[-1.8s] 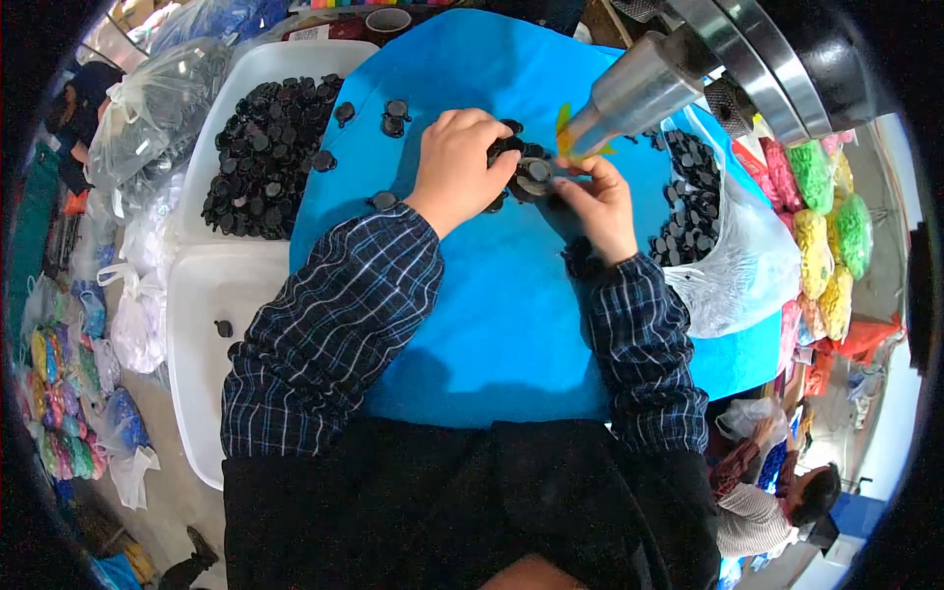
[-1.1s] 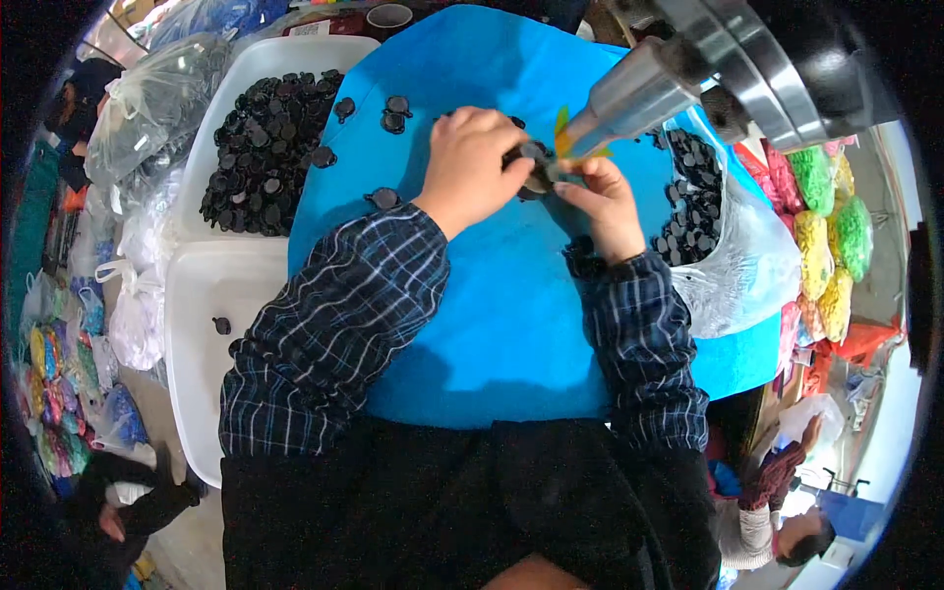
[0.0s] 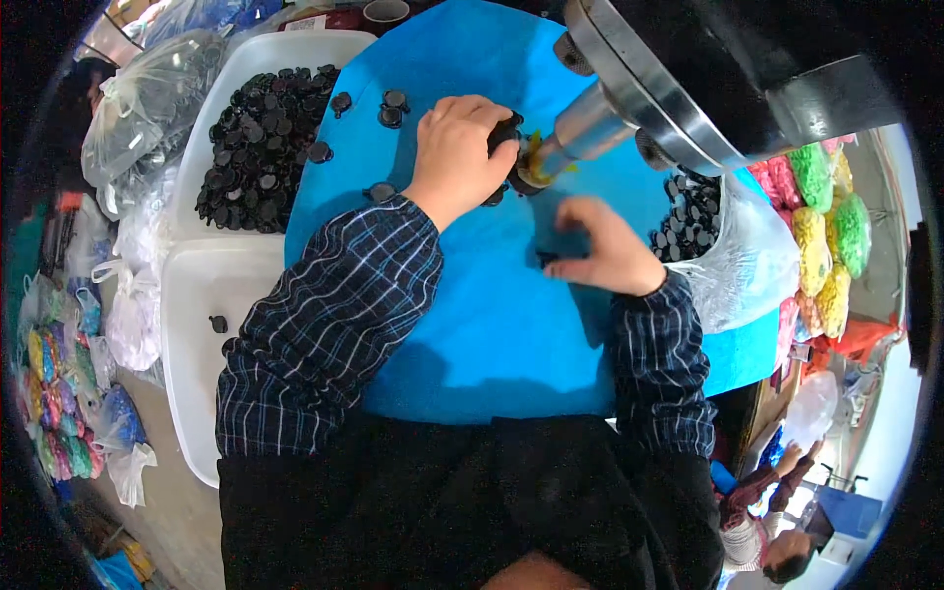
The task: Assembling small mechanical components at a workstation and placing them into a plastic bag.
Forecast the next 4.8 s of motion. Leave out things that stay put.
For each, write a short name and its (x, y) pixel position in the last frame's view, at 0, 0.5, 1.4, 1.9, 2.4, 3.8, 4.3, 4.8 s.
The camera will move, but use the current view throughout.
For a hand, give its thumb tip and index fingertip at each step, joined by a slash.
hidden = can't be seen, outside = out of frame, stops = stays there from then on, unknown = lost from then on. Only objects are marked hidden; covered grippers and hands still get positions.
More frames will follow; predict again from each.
handful of black plastic caps: (503, 140) (500, 144) (504, 143) (528, 146) (537, 145) (521, 131) stops
round black plastic cap: (547, 260) (542, 163) hidden hidden hidden hidden hidden hidden
left hand: (509, 146)/(504, 124) (512, 151)/(506, 131) (509, 144)/(505, 128) (522, 149)/(514, 135) (529, 139)/(524, 135) (514, 123)/(510, 122) stops
right hand: (568, 231)/(571, 208) (541, 177)/(557, 145) (555, 184)/(560, 156) (629, 114)/(628, 110) (618, 150)/(617, 136) (588, 184)/(587, 172) (590, 178)/(587, 172) (590, 169)/(589, 166)

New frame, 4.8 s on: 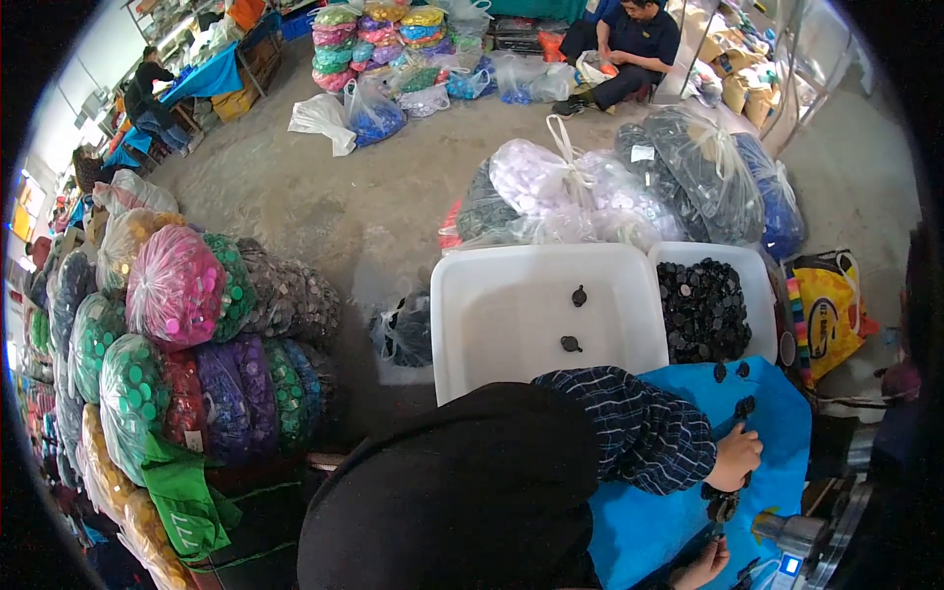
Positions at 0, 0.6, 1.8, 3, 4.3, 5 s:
left hand: (738, 475)/(739, 473) (735, 478)/(738, 472) (731, 482)/(740, 472) (730, 479)/(749, 465) (728, 375)/(748, 373) (746, 475)/(788, 459)

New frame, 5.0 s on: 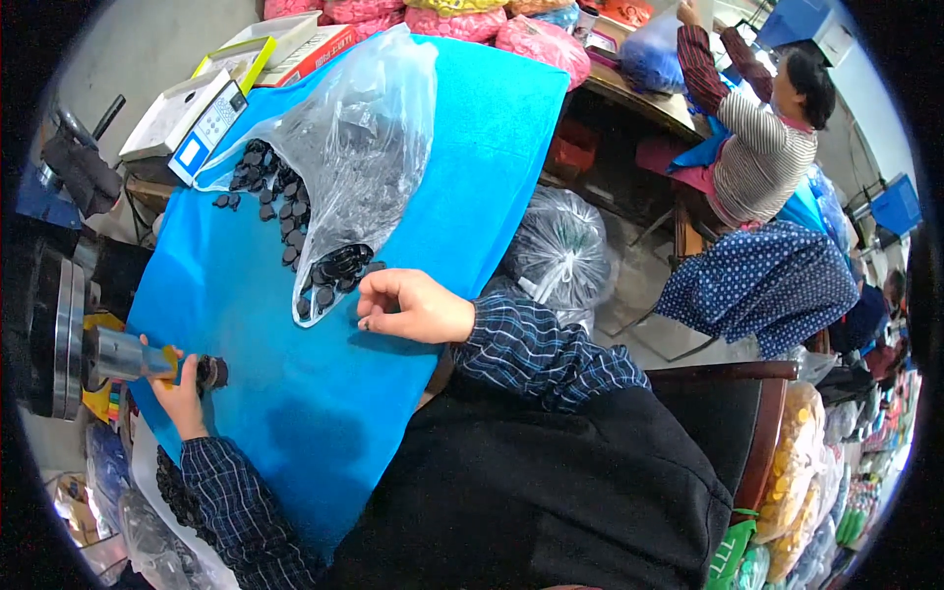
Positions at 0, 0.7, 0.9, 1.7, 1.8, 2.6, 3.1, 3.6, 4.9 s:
left hand: (189, 357)/(147, 337) (167, 347)/(147, 341) (167, 348)/(138, 331) (163, 353)/(137, 327) (162, 359)/(137, 332) (198, 343)/(174, 337) (182, 327)/(164, 335) (178, 354)/(168, 349) (351, 375)/(315, 331)
right hand: (369, 325)/(363, 308) (391, 314)/(385, 296) (397, 306)/(392, 288) (395, 308)/(395, 294) (397, 306)/(398, 296) (395, 272)/(394, 269) (375, 290)/(372, 287) (424, 163)/(425, 159) (245, 220)/(241, 217)

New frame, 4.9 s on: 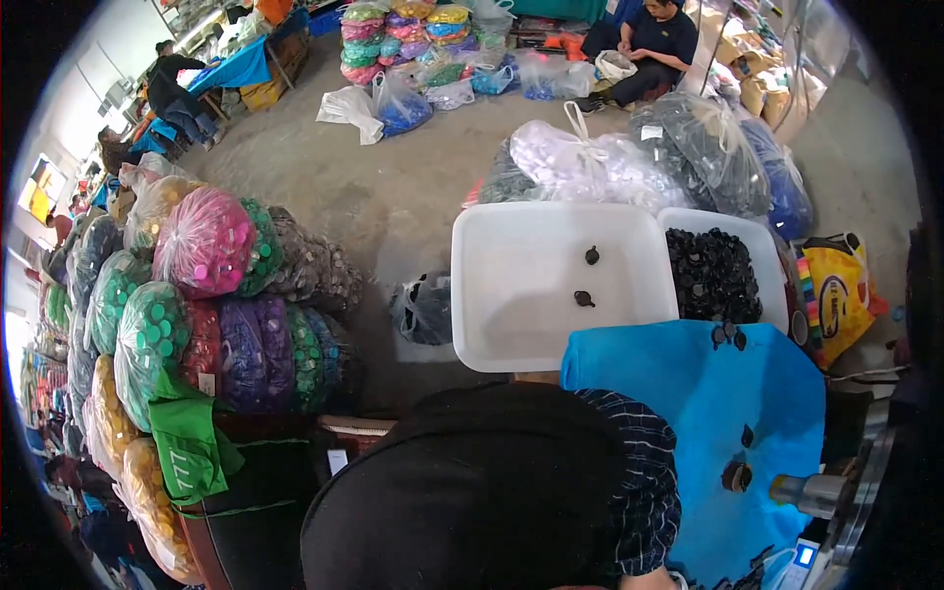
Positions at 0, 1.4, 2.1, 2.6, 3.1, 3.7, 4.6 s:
left hand: outside outside (690, 543)/(690, 552) (763, 567)/(773, 565) (766, 558)/(768, 557) (764, 548)/(764, 552) (619, 586)/outside
right hand: (745, 540)/(750, 535) outside outside (713, 571)/(723, 570) (706, 566)/(715, 565) outside outside

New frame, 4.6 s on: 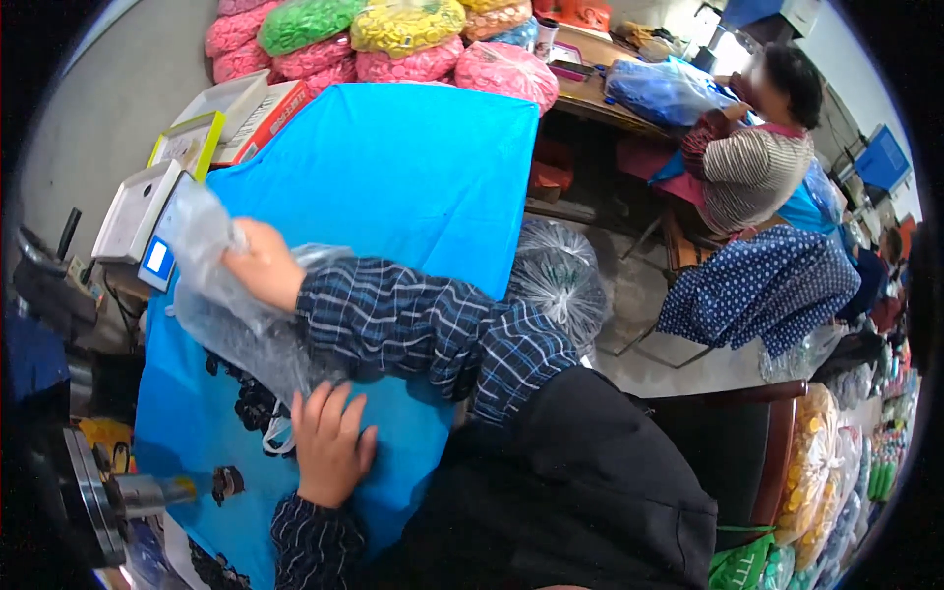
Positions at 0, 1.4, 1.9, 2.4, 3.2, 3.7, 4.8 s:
translucent plastic bag: (243, 310) (213, 169) (218, 167) (316, 69) (429, 72) (422, 103) hidden
small red paper tag: hidden (190, 298) (190, 298) (190, 298) (190, 298) (216, 267) (272, 553)
heap of black plastic caps: (273, 369) (193, 423) (255, 573) stops
left hand: (362, 428)/(353, 401) (345, 395)/(319, 369) (351, 397)/(330, 376) (351, 400)/(332, 379) (314, 388)/(297, 373) (210, 269)/(211, 270) (266, 550)/(269, 543)

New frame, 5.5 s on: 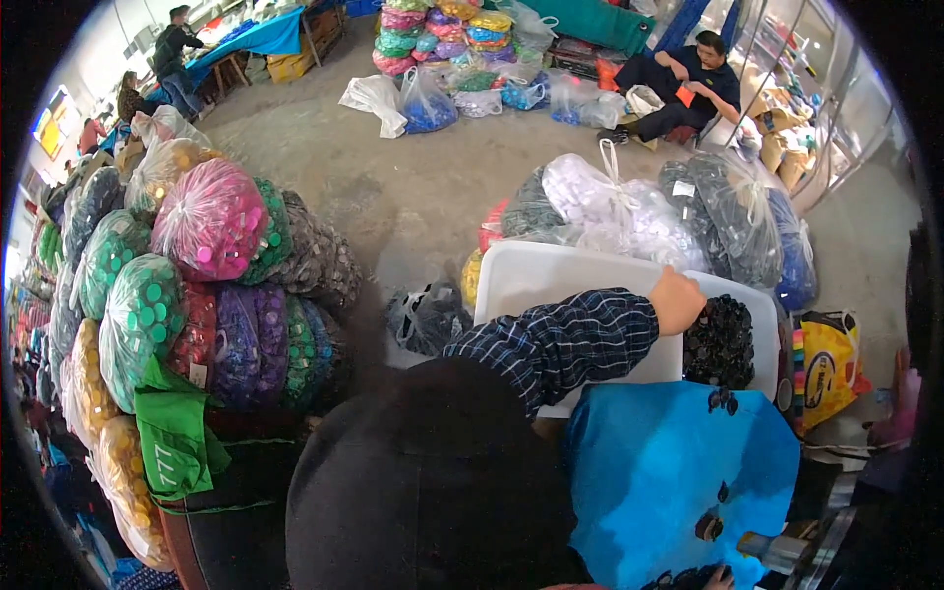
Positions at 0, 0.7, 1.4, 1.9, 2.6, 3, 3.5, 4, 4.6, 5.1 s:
round black plastic cap: hidden hidden hidden hidden hidden hidden hidden (683, 579) (689, 556) (703, 525)
left hand: (687, 312)/(686, 309) (667, 300)/(665, 297) (723, 475)/(714, 471) (717, 486)/(709, 482) (720, 482)/(710, 480) (718, 484)/(712, 482) (715, 481)/(716, 477) (725, 501)/(722, 498) (714, 516)/(726, 509) (721, 506)/(728, 496)
right hand: (716, 570)/(726, 578) (711, 564)/(727, 563) (696, 561)/(712, 560) (701, 554)/(713, 562) (690, 572)/(707, 567) (694, 564)/(710, 570) (676, 553)/(692, 562) (684, 568)/(688, 570) (682, 558)/(694, 557) (691, 532)/(709, 527)

